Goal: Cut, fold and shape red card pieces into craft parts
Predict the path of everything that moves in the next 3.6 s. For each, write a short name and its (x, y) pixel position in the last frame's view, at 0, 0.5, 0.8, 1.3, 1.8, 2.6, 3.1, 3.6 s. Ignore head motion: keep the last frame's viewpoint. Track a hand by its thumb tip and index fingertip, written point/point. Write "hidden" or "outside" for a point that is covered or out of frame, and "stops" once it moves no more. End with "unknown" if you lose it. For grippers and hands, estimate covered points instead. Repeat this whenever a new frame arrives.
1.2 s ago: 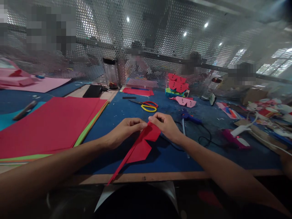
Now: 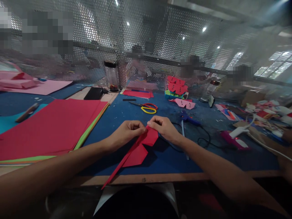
red card glasses-shaped cutout: (140, 146) (140, 145) (141, 143) (143, 141) (144, 140) (145, 139) (140, 122) (140, 117)
left hand: (149, 129)/(144, 134) (149, 128)/(145, 133) (149, 128)/(146, 132) (148, 129)/(146, 128) (147, 130)/(150, 127) (148, 131)/(153, 124) (141, 117)/(141, 109) (138, 114)/(136, 104)
right hand: (148, 123)/(151, 128) (145, 124)/(149, 129) (147, 121)/(150, 127) (150, 118)/(153, 125) (150, 118)/(153, 125) (152, 116)/(153, 124) (156, 115)/(153, 109) (144, 134)/(138, 128)

